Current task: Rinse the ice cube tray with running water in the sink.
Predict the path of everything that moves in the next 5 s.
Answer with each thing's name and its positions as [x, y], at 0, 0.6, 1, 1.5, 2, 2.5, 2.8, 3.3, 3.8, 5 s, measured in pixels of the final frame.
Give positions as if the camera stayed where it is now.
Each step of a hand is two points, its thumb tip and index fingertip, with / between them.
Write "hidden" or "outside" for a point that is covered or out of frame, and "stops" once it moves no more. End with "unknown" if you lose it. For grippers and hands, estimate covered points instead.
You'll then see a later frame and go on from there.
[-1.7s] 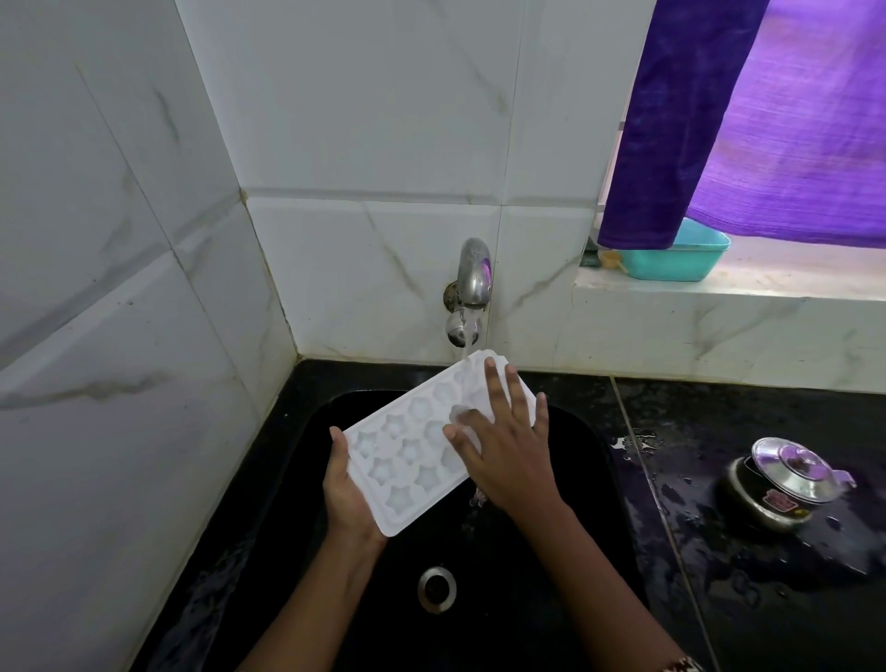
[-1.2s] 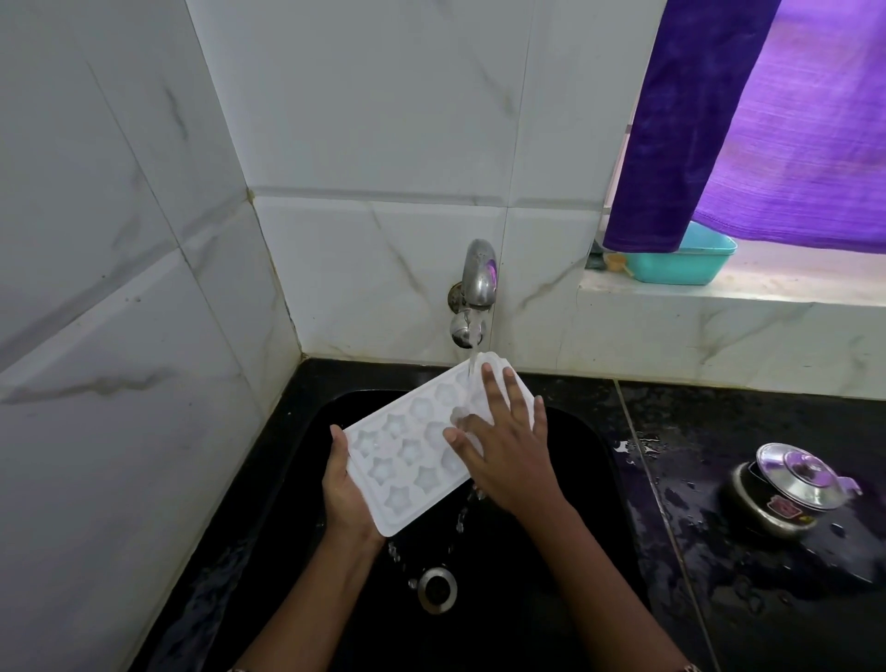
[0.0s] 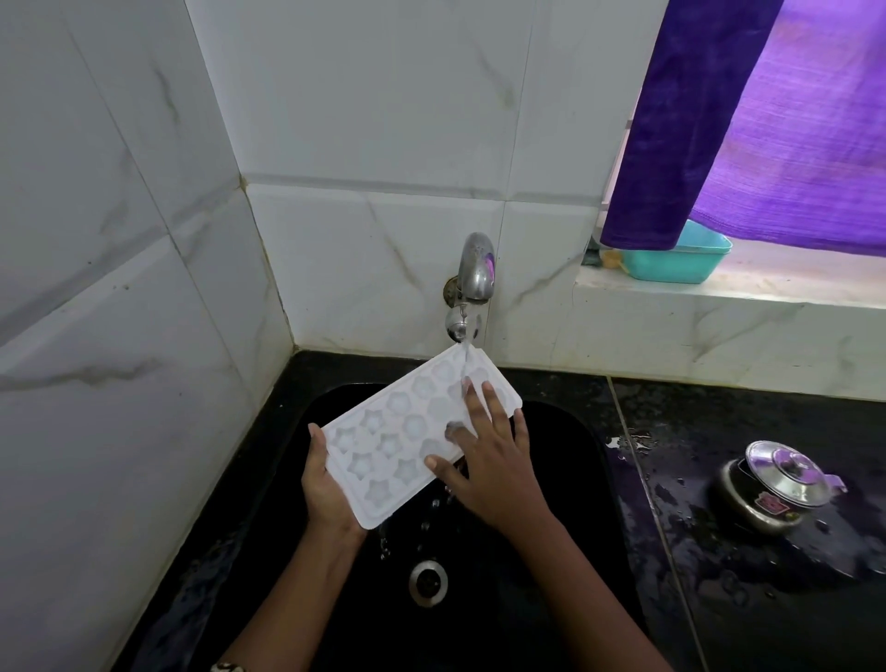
white plastic ice cube tray: [418, 431] [424, 434] [427, 432] [426, 435] [425, 428] [431, 438] [441, 442] [473, 441] stops
left hand: [321, 423]/[391, 414] [329, 424]/[395, 416] [333, 424]/[401, 415] [330, 424]/[394, 415] [329, 421]/[391, 414] [333, 430]/[393, 423] [348, 423]/[406, 422] [381, 411]/[443, 418] [388, 406]/[449, 415] [394, 410]/[446, 415]
right hand: [430, 453]/[444, 439] [442, 455]/[451, 442] [444, 440]/[457, 441] [450, 447]/[459, 443] [433, 454]/[451, 431] [461, 447]/[466, 444] [482, 439]/[481, 443] [444, 434]/[453, 418] [438, 431]/[453, 417] [435, 431]/[450, 416]

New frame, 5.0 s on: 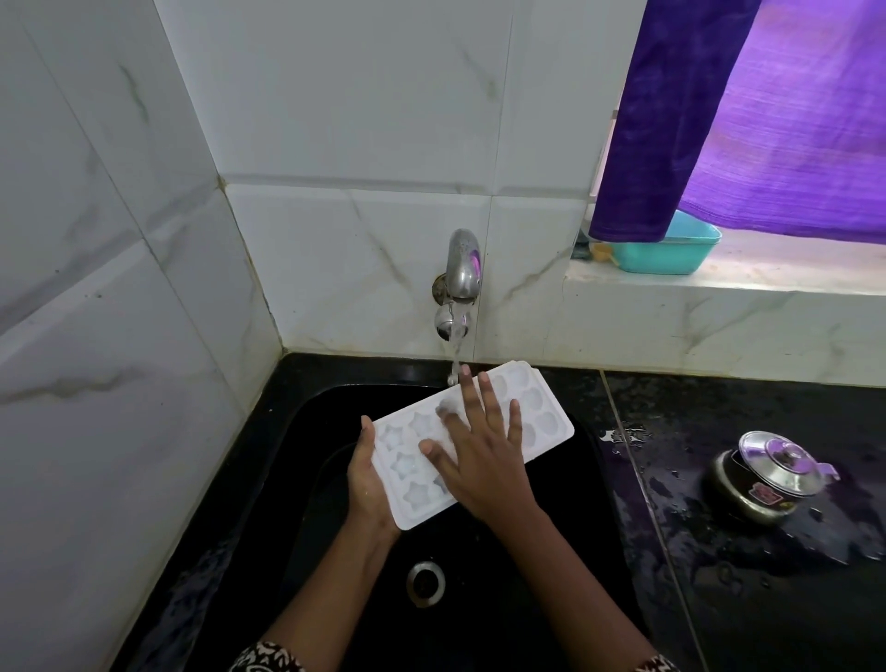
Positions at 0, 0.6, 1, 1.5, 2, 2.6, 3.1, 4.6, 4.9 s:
white plastic ice cube tray: [467, 442] [472, 455] [461, 472] [462, 455] [469, 426] [467, 422] [461, 422] [457, 417] [450, 409]
left hand: [383, 413]/[437, 416] [392, 422]/[446, 425] [352, 441]/[424, 443] [368, 432]/[417, 441] [380, 402]/[433, 418] [378, 408]/[432, 416] [369, 406]/[424, 410] [369, 408]/[421, 408] [366, 403]/[417, 403]
right hand: [426, 432]/[441, 416] [438, 430]/[442, 421] [526, 434]/[573, 396] [550, 434]/[549, 442] [453, 436]/[464, 438] [444, 425]/[455, 420] [441, 427]/[448, 416] [460, 424]/[462, 407] [454, 441]/[461, 434]

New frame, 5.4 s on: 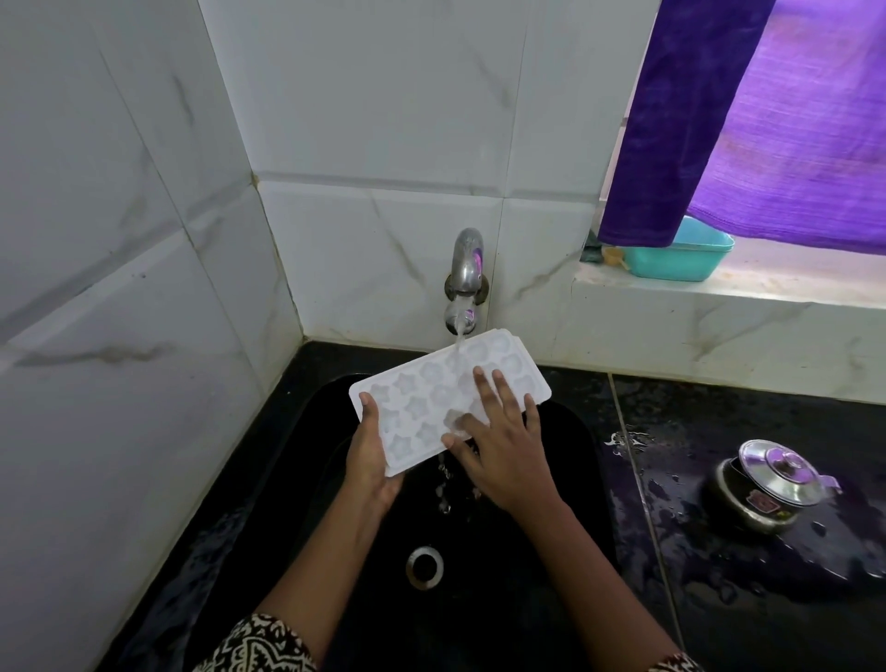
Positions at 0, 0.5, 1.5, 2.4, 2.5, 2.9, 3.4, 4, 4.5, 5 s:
white plastic ice cube tray: [448, 400] [448, 400] [450, 403] [496, 420] [500, 421] [499, 422] [493, 420] [492, 419] [498, 424] [490, 422]
left hand: [366, 392]/[415, 393] [365, 394]/[411, 397] [372, 394]/[413, 398] [391, 401]/[445, 405] [397, 401]/[450, 407] [400, 402]/[453, 408] [396, 398]/[449, 402] [397, 403]/[449, 406] stops
right hand: [446, 432]/[454, 425] [435, 438]/[449, 429] [448, 420]/[457, 431] [457, 419]/[459, 402] [453, 409]/[460, 406] [435, 414]/[451, 408] [436, 405]/[448, 403] [426, 412]/[442, 402] [438, 408]/[451, 411] [446, 411]/[447, 399]

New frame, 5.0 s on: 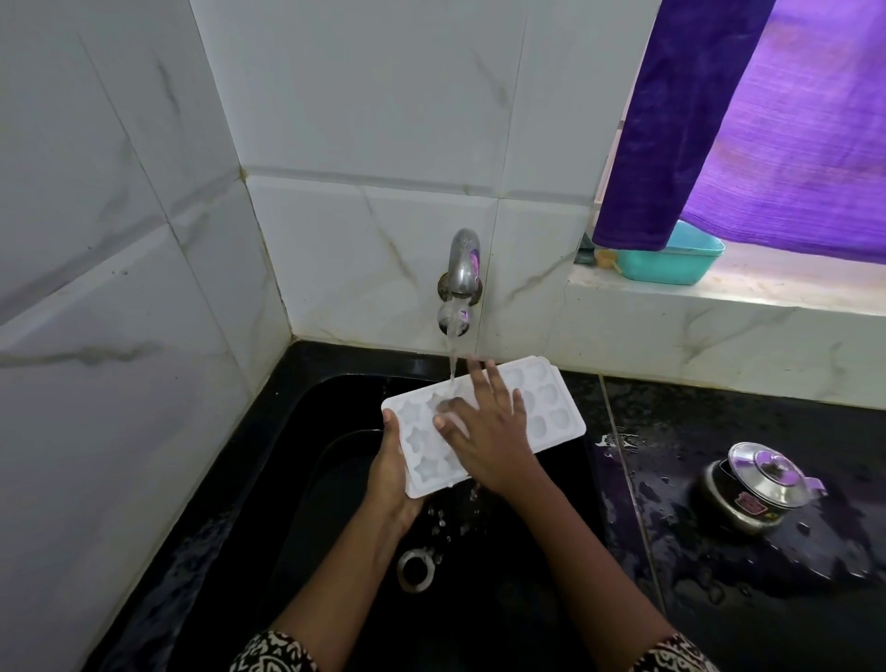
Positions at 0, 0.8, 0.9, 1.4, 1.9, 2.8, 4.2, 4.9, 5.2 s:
white plastic ice cube tray: [483, 424] [476, 402] [478, 407] [475, 404] [472, 399] [476, 407] [461, 398] [464, 407] [466, 407]
left hand: [388, 410]/[442, 410] [381, 397]/[436, 396] [384, 397]/[439, 399] [382, 396]/[434, 399] [378, 394]/[428, 396] [383, 398]/[436, 400] [371, 398]/[421, 399] [376, 401]/[428, 405] [378, 403]/[430, 403]
right hand: [439, 414]/[440, 401] [426, 429]/[439, 415] [437, 424]/[444, 417] [431, 420]/[439, 413] [421, 423]/[432, 405] [435, 423]/[441, 417] [424, 450]/[439, 437] [438, 447]/[447, 445] [437, 445]/[446, 444]

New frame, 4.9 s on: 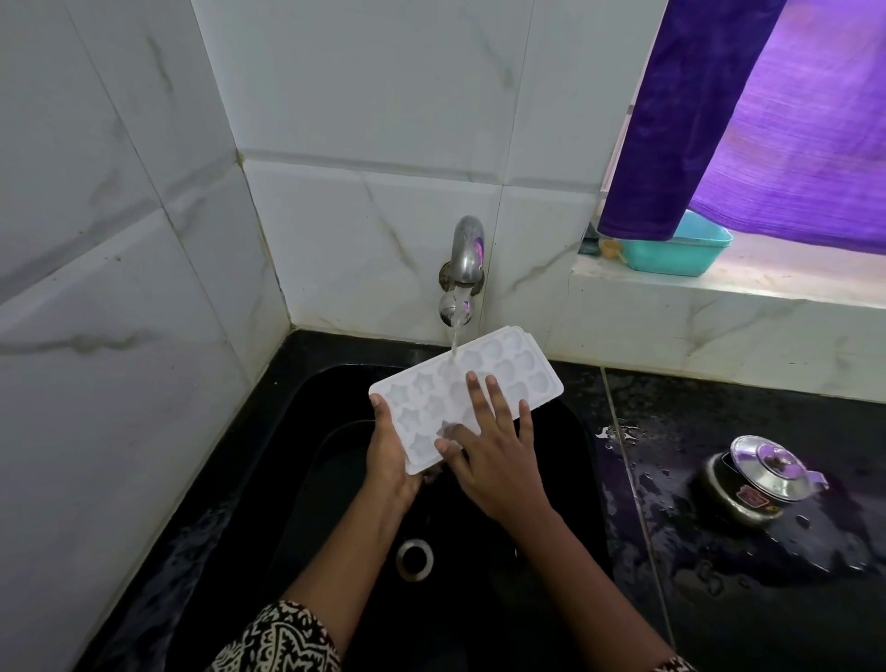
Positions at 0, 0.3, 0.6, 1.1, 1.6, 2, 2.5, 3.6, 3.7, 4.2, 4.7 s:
white plastic ice cube tray: [465, 398] [468, 398] [468, 399] [483, 402] [514, 415] [525, 418] [520, 416] [515, 414] [521, 414] [511, 397] [503, 395]
left hand: [377, 392]/[428, 396] [378, 393]/[430, 394] [380, 395]/[432, 398] [391, 388]/[444, 391] [418, 390]/[469, 395] [425, 391]/[476, 397] [426, 389]/[475, 393] [421, 389]/[469, 393] [427, 392]/[472, 394] [416, 379]/[472, 383] [410, 379]/[458, 376]
right hand: [439, 438]/[448, 437] [438, 436]/[447, 435] [435, 443]/[447, 441] [467, 431]/[465, 427] [433, 407]/[438, 404] [431, 400]/[445, 407] [433, 399]/[448, 405] [430, 405]/[438, 395] [429, 399]/[445, 404] [441, 423]/[444, 411] [423, 418]/[435, 411]

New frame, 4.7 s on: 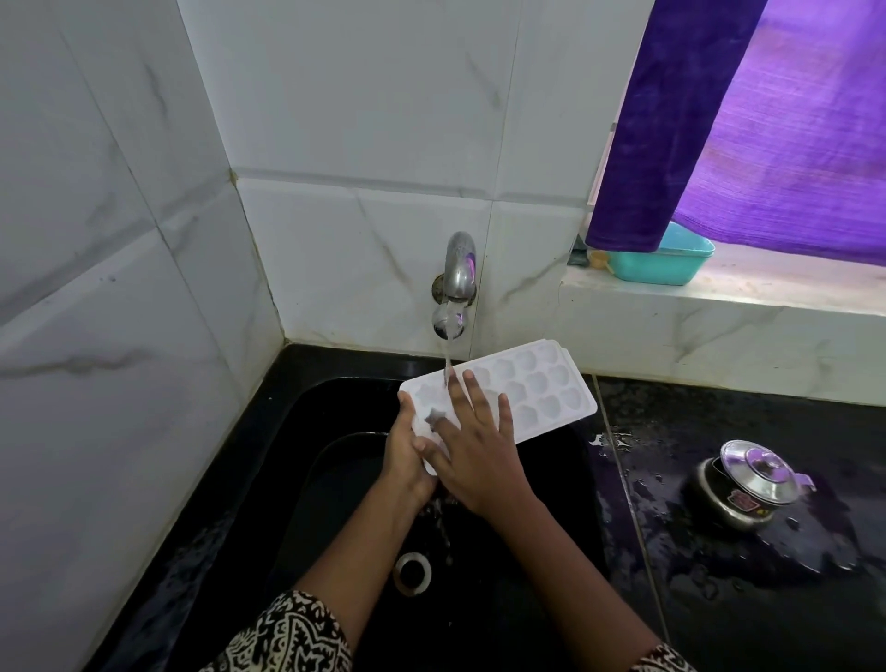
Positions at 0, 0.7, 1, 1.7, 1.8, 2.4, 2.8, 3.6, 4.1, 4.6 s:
white plastic ice cube tray: [497, 406] [497, 403] [499, 402] [499, 404] [502, 404] [500, 411] [486, 406] [479, 392] [480, 389] [485, 383]
right hand: [419, 431]/[431, 423] [423, 420]/[435, 428] [428, 423]/[436, 419] [427, 430]/[437, 418] [433, 422]/[440, 420] [430, 426]/[439, 431] [452, 436]/[455, 420] [424, 450]/[436, 446] [421, 450]/[435, 442] [433, 438]/[446, 441]

